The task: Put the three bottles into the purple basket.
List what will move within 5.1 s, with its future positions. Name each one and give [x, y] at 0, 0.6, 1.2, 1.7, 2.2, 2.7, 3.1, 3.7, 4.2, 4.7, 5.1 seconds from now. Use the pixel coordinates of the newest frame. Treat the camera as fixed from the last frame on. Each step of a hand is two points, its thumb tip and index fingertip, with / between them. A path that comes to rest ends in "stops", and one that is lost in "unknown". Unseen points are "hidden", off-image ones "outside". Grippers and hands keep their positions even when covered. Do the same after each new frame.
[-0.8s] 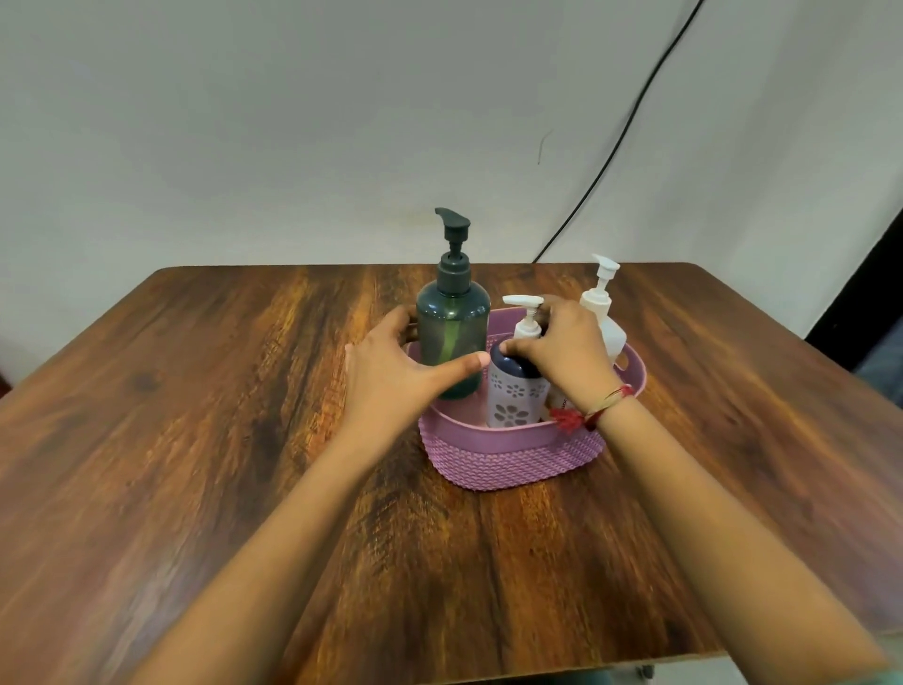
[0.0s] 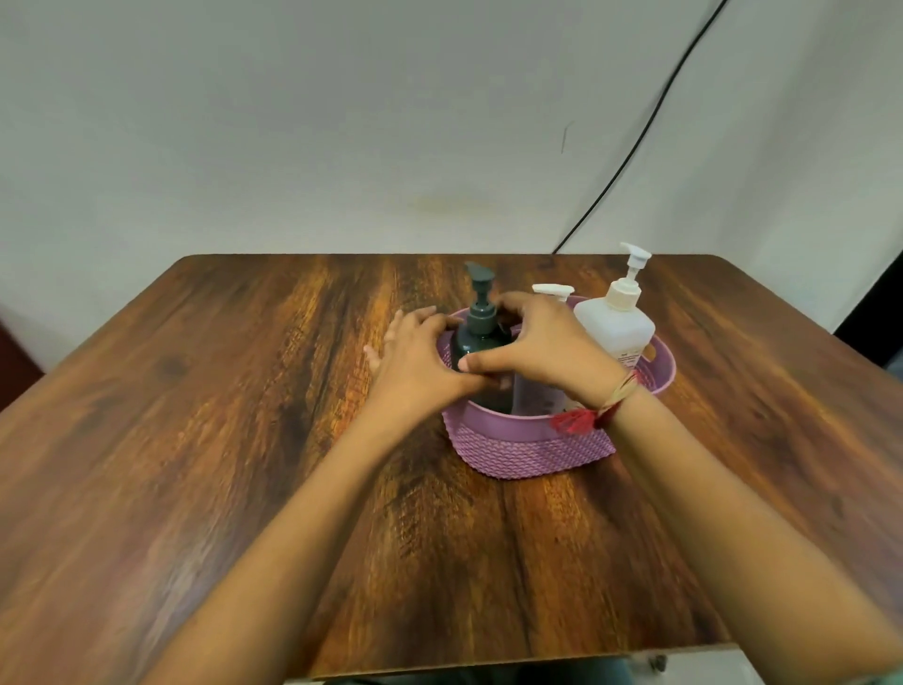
dark green pump bottle: [483, 359] [477, 375] [482, 373] [485, 375] stops
navy pump bottle with white label: [538, 384] [538, 384] [548, 364] [551, 369] [547, 367] [539, 365] [537, 366] [532, 365] stops
left hand: [504, 377]/[462, 317] [489, 390]/[485, 354] [491, 339]/[488, 322] [495, 337]/[490, 321] [488, 357]/[487, 325] [518, 339]/[471, 346] [495, 351]/[498, 320] [510, 329]/[476, 342] [511, 340]/[476, 338] [507, 341]/[473, 334] [513, 346]/[482, 335]
right hand: [457, 359]/[473, 309] [461, 367]/[474, 346] [557, 290]/[546, 278] [534, 292]/[546, 287] [537, 339]/[563, 265] [546, 327]/[542, 262] [513, 320]/[547, 277] [540, 319]/[523, 279] [629, 268]/[680, 244] [607, 335]/[609, 284] [562, 320]/[611, 275]

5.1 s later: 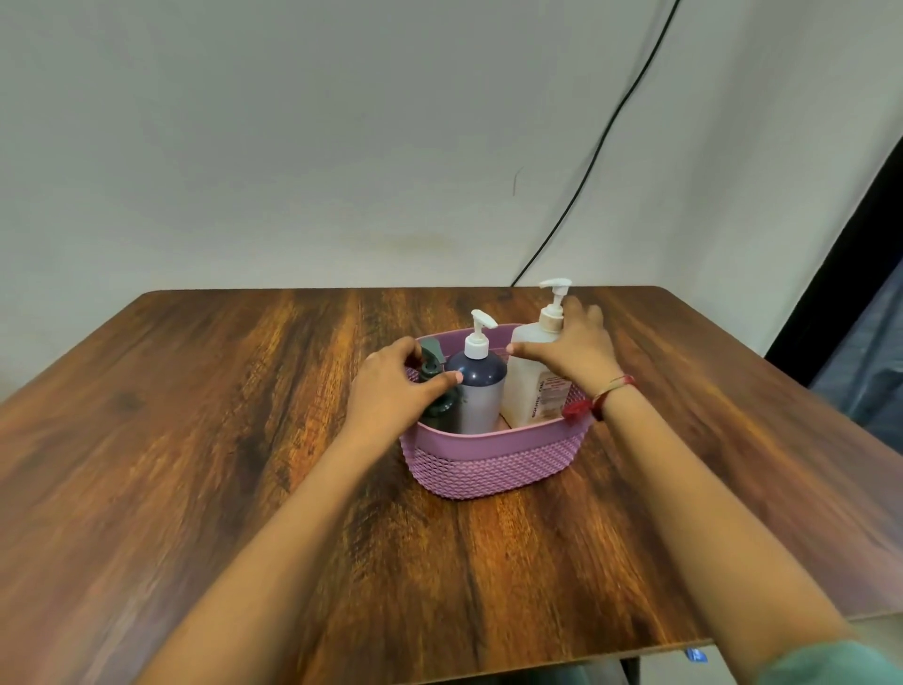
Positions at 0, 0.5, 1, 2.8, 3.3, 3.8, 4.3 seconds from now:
dark green pump bottle: [440, 403] [436, 403] [430, 397] [426, 393] [407, 358] [384, 270] [381, 264]
navy pump bottle with white label: [476, 387] [476, 387] [476, 387] [476, 387] [453, 345] [421, 260] [413, 254]
white rectangular pump bottle: [538, 370] [524, 367] [533, 366] [535, 362] [508, 327] [465, 260] [452, 257]
purple woven plastic basket: [499, 429] [499, 429] [499, 429] [494, 423] [473, 383] [434, 295] [424, 288]
left hand: [460, 370]/[432, 361] [458, 369]/[438, 364] [447, 356]/[424, 353] [421, 412]/[397, 368] [390, 367]/[384, 339] [367, 272]/[366, 252] [368, 270]/[364, 252]
right hand: [507, 346]/[551, 305] [548, 365]/[530, 302] [524, 338]/[549, 292] [590, 399]/[572, 372] [550, 339]/[539, 334] [493, 278]/[485, 255] [477, 270]/[471, 252]

